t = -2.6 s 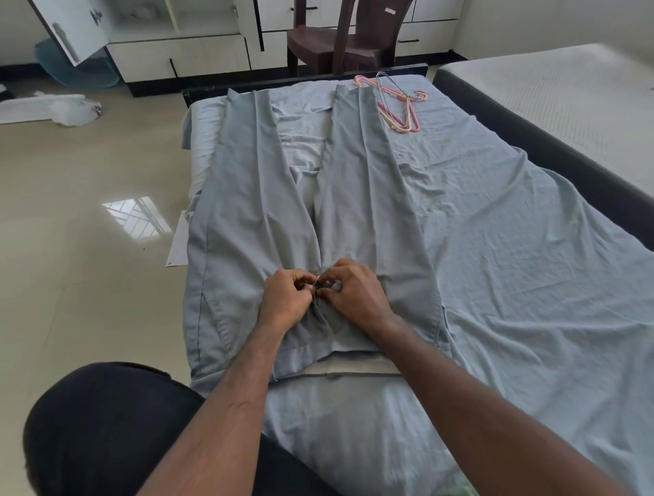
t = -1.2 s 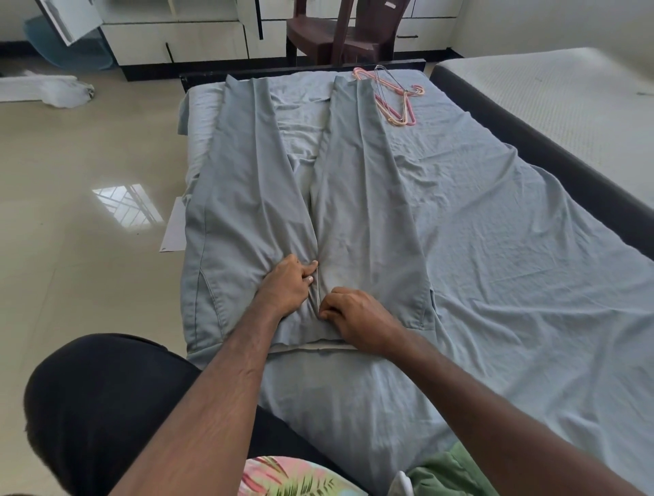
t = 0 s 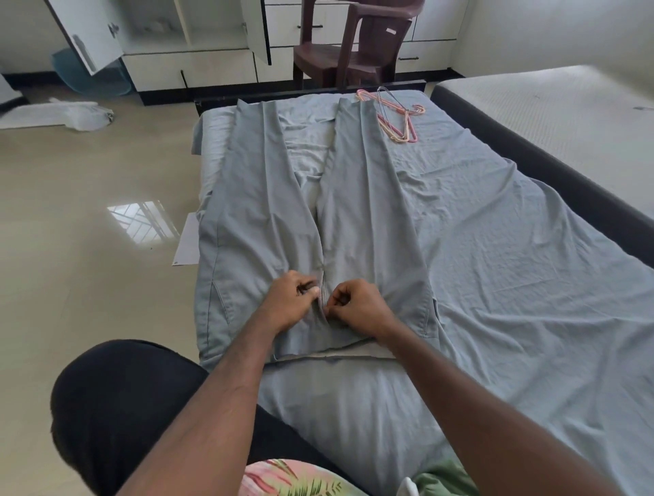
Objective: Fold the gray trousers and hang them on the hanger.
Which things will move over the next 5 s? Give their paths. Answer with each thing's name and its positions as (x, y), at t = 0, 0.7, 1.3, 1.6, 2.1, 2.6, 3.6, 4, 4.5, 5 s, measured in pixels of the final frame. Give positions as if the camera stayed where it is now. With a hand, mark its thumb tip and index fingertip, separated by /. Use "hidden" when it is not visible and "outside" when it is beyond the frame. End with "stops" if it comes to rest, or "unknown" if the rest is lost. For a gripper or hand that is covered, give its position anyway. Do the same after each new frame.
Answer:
gray trousers: (319, 251) (327, 258) (327, 258) (327, 258) (327, 258) (327, 258) (335, 220) (330, 203) (289, 180) (264, 172)
left hand: (317, 289)/(314, 279) (226, 181)/(227, 186) (225, 54)/(216, 64) (229, 6)/(221, 12) (270, 25)/(264, 27) (320, 71)/(320, 73) (369, 108)/(376, 114) (360, 99)/(360, 98) (290, 93)/(290, 91) (235, 96)/(234, 94)
right hand: (330, 311)/(330, 312) (256, 205)/(254, 210) (277, 81)/(270, 88) (274, 24)/(267, 29) (297, 33)/(293, 40) (355, 90)/(352, 93) (380, 162)/(392, 166) (377, 167)/(383, 169) (304, 145)/(308, 159) (238, 158)/(240, 161)

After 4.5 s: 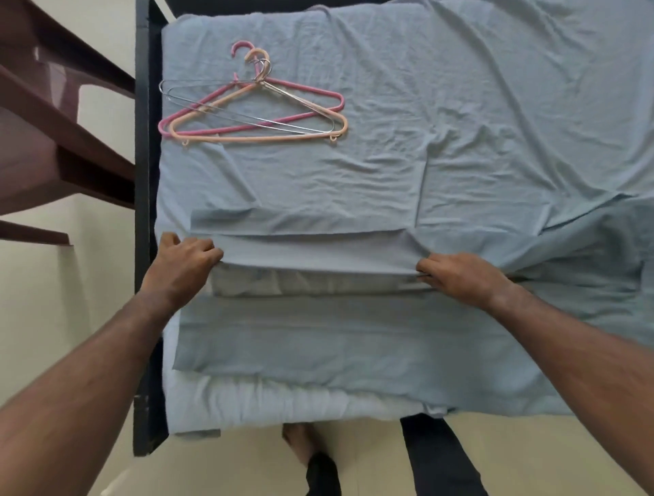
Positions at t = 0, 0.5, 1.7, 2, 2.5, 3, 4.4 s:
gray trousers: (429, 302) (416, 335) (424, 358) (435, 349) (452, 353) (438, 341) (428, 322)
left hand: (196, 269)/(204, 269) (171, 377)/(180, 380) (472, 369)/(449, 352) (542, 343)/(517, 327) (539, 359)/(545, 352) (531, 394)/(539, 389) (582, 390)/(573, 391)
right hand: (419, 276)/(428, 273) (402, 373)/(409, 370) (534, 340)/(539, 340) (614, 265)/(611, 252) outside/(646, 264) outside outside

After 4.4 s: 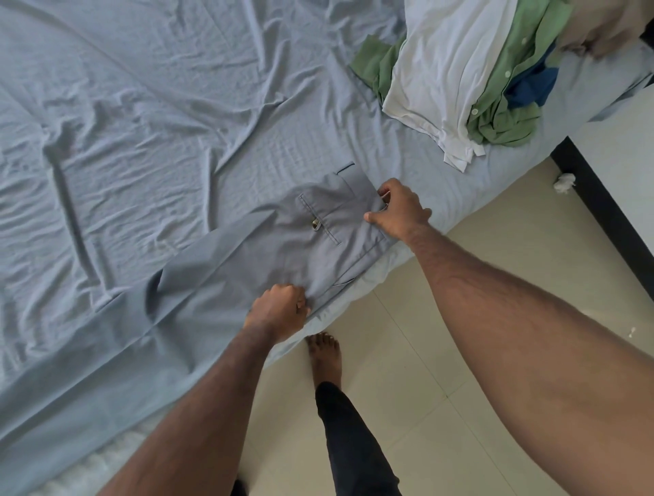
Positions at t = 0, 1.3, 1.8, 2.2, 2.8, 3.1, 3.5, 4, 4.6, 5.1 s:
gray trousers: (194, 312) (231, 293) (231, 293) (215, 297) (245, 286) (275, 265) (276, 266) (284, 272) (310, 238) (310, 238)
left hand: (304, 303)/(299, 308) outside outside outside outside (68, 400)/(77, 417) (226, 293)/(230, 305) (244, 240)/(247, 249) outside outside
right hand: (364, 217)/(379, 197) outside outside outside outside (177, 330)/(164, 291) (348, 232)/(343, 191) (343, 212)/(333, 197) (43, 250)/(25, 243) outside

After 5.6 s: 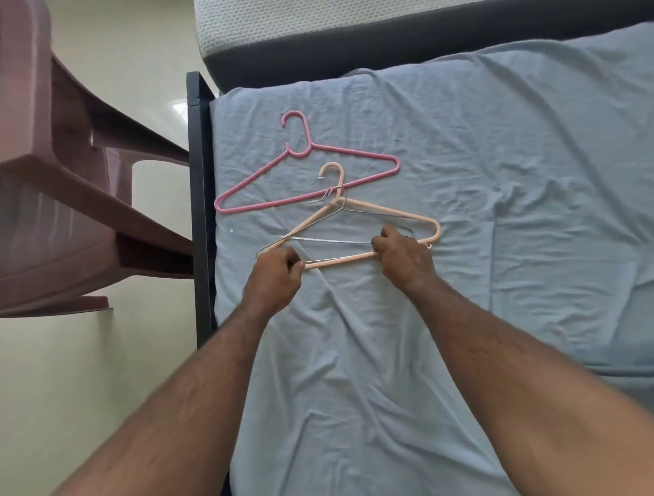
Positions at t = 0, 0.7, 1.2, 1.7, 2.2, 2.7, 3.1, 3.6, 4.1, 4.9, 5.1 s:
gray trousers: (618, 368) (618, 368) (618, 368) (618, 368) (618, 368) (618, 368) (631, 396) (633, 392) (580, 382) (537, 368) (537, 369)
silver wire hanger: (342, 225) (356, 252) (363, 247) (356, 251) (354, 260) (470, 350) (537, 379) (521, 389) (513, 374) (622, 406) outside
silver wire hanger: (332, 223) (327, 242) (337, 249) (327, 248) (331, 248) (330, 254) stops
peach plastic hanger: (345, 233) (359, 254) stops
left hand: (299, 261)/(299, 268) (309, 267)/(310, 272) (315, 263)/(315, 268) (302, 258)/(297, 246) (339, 259)/(330, 251) (483, 320)/(489, 328) (524, 377)/(538, 378) (500, 389)/(512, 392) (510, 388)/(524, 405) (491, 391)/(466, 388) (487, 392)/(471, 393)
right hand: (384, 251)/(380, 251) (391, 228)/(389, 229) (374, 231)/(368, 224) (360, 230)/(362, 231) (344, 252)/(346, 255) (483, 324)/(480, 310) (566, 431)/(584, 414) (564, 422)/(577, 387) (521, 383)/(497, 366) (645, 410)/(625, 409) outside

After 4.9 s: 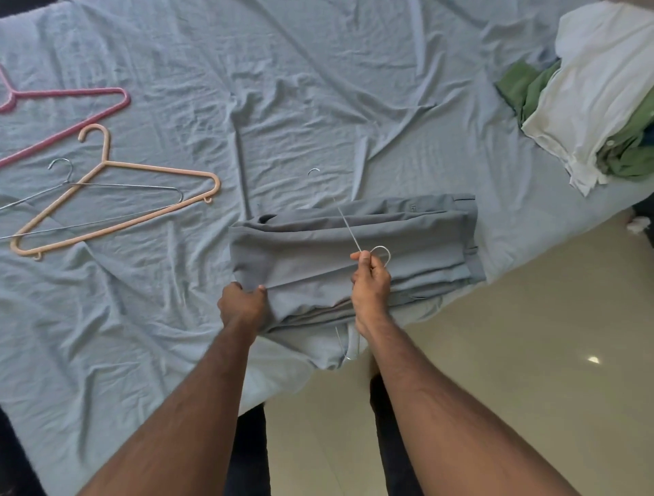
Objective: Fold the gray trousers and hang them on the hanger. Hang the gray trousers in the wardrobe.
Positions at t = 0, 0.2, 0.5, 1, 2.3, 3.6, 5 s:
gray trousers: (353, 261) (354, 262) (353, 262) (358, 262) (308, 249) hidden hidden
silver wire hanger: (349, 258) (374, 253) (395, 249) (402, 247) (335, 238) hidden hidden
left hand: (260, 286)/(247, 293) (259, 288)/(250, 295) (260, 285)/(252, 296) (259, 250)/(257, 268) (241, 262)/(236, 270) unknown
right hand: (366, 255)/(350, 259) (394, 246)/(377, 257) (414, 241)/(397, 252) (419, 239)/(403, 246) (328, 224)/(311, 235) unknown

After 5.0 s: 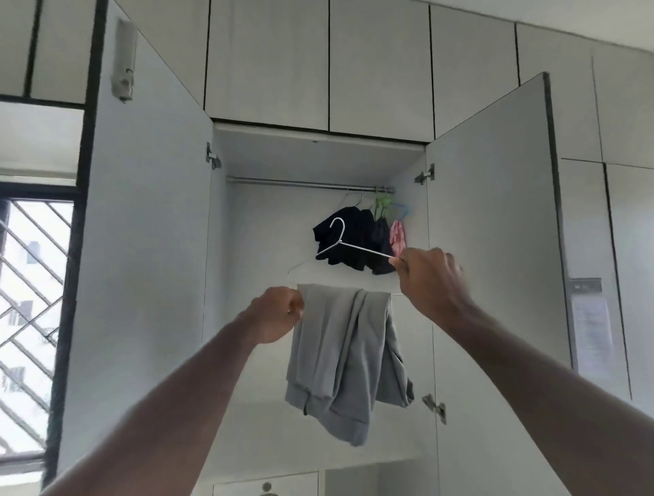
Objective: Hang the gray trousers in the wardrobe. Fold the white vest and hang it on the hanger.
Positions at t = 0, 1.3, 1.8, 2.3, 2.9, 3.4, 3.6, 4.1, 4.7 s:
gray trousers: (345, 353) (317, 239) (316, 238) (321, 242) (316, 244) (316, 244) (316, 244) hidden hidden
silver wire hanger: (342, 268) (318, 202) (318, 206) (319, 210) (315, 213) hidden hidden hidden hidden
left hand: (299, 311)/(302, 315) (299, 229)/(303, 230) (301, 228)/(306, 229) (302, 232)/(306, 234) (301, 247)/(299, 251) (334, 321)/(333, 324) (364, 377)/(362, 381) outside unknown
right hand: (394, 257)/(407, 270) (336, 190)/(342, 190) (337, 193)/(340, 189) (340, 195)/(343, 189) (336, 223)/(344, 225) (369, 319)/(374, 322) (397, 382)/(403, 387) outside unknown

